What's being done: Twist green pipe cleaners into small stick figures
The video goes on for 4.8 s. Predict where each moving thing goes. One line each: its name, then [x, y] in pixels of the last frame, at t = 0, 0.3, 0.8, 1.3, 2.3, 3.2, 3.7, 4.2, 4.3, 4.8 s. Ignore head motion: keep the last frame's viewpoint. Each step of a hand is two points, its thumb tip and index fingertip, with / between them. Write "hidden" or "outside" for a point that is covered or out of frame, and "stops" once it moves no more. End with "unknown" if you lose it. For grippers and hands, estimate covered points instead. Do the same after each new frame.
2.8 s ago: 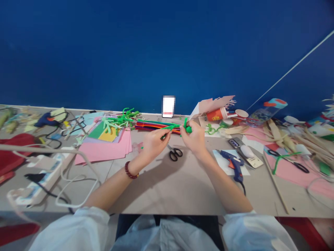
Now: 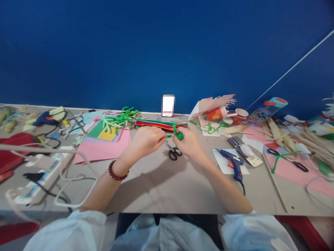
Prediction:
green pipe cleaner stick figure: [173, 136] [175, 128] [170, 134] [170, 139] [167, 144] [171, 131] [173, 128] [175, 128] [174, 127] [167, 143]
left hand: [166, 137]/[163, 141] [170, 134]/[169, 136] [172, 132]/[171, 134] [167, 138]/[163, 140] [167, 134]/[165, 135] [170, 134]/[170, 135] [173, 135]/[171, 141] [172, 135]/[171, 141] [174, 137]/[172, 142] [166, 134]/[165, 135]
right hand: [175, 136]/[179, 140] [179, 127]/[182, 132] [173, 133]/[178, 135] [174, 139]/[180, 140] [171, 144]/[174, 144] [174, 129]/[177, 131] [177, 127]/[180, 130] [179, 126]/[182, 128] [179, 125]/[182, 128] [171, 142]/[175, 143]

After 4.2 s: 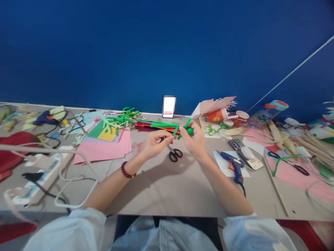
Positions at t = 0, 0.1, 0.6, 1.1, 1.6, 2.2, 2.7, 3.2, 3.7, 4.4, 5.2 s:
green pipe cleaner stick figure: [176, 129] [176, 128] [168, 145] [174, 135] [173, 137] [172, 130] [171, 127] [169, 130] [172, 131] [170, 134] [169, 134]
left hand: [174, 137]/[172, 143] [175, 139]/[173, 144] [167, 135]/[166, 136] [174, 142]/[170, 146] [173, 153]/[173, 139] [167, 129]/[166, 130] [166, 127]/[164, 132] [170, 129]/[169, 133] [174, 135]/[172, 134] [172, 133]/[169, 143] [172, 133]/[171, 139]
right hand: [181, 127]/[183, 130] [180, 127]/[183, 130] [172, 144]/[176, 145] [175, 133]/[179, 137] [174, 135]/[179, 138] [177, 126]/[182, 128] [170, 132]/[170, 136] [172, 132]/[172, 131] [174, 129]/[177, 130] [173, 130]/[173, 135] [173, 130]/[172, 137]

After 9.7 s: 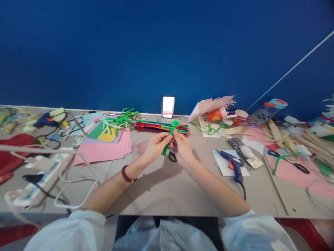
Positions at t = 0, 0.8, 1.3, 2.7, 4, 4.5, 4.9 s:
left hand: [174, 136]/[172, 143] [175, 136]/[172, 141] [172, 135]/[169, 147] [170, 136]/[168, 147] [172, 135]/[175, 143] [173, 135]/[173, 136] [169, 133]/[168, 131]
right hand: [174, 130]/[174, 139] [172, 130]/[172, 135] [171, 131]/[171, 142] [171, 134]/[171, 138] [172, 130]/[167, 131] [174, 129]/[174, 129] [172, 131]/[172, 130]

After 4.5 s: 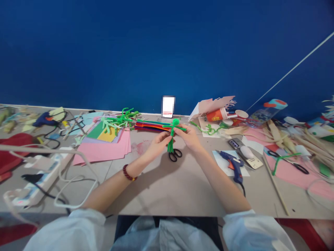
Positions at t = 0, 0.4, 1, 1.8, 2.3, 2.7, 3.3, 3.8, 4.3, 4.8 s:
green pipe cleaner stick figure: [172, 135] [173, 137] [172, 138] [169, 134] [172, 137] [170, 139] [171, 139] [169, 131] [170, 136] [165, 138]
left hand: [173, 136]/[173, 136] [169, 134]/[168, 131] [166, 134]/[168, 133] [166, 132]/[165, 137] [166, 130]/[165, 126] [163, 128]/[165, 127] [162, 128]/[165, 127] [167, 130]/[165, 128] [165, 129]/[165, 125] [167, 132]/[163, 128]
right hand: [174, 129]/[174, 129] [172, 131]/[172, 130] [170, 133]/[170, 132] [170, 132]/[171, 131] [170, 131]/[173, 133] [168, 133]/[170, 135] [168, 133]/[171, 134] [171, 133]/[174, 129] [170, 131]/[170, 132] [167, 133]/[169, 133]

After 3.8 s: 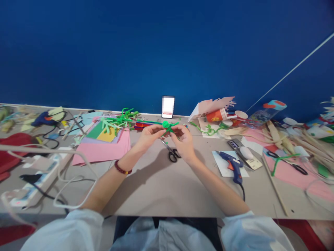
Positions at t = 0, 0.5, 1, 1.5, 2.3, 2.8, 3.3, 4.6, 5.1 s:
green pipe cleaner stick figure: [169, 131] [170, 137] [165, 138] [164, 138] [167, 135] [166, 137] [167, 139] [167, 140] [166, 142]
left hand: [167, 131]/[165, 128] [165, 130]/[165, 125] [167, 132]/[163, 128] [167, 133]/[166, 130] [169, 137]/[171, 132] [169, 138]/[170, 135] [170, 140]/[169, 138] [174, 139]/[168, 134] [173, 140]/[170, 134]
right hand: [171, 134]/[174, 129] [170, 131]/[170, 132] [167, 134]/[169, 133] [167, 134]/[169, 133] [173, 133]/[172, 128] [171, 135]/[172, 130] [171, 140]/[170, 133] [173, 140]/[170, 137] [178, 136]/[171, 128]

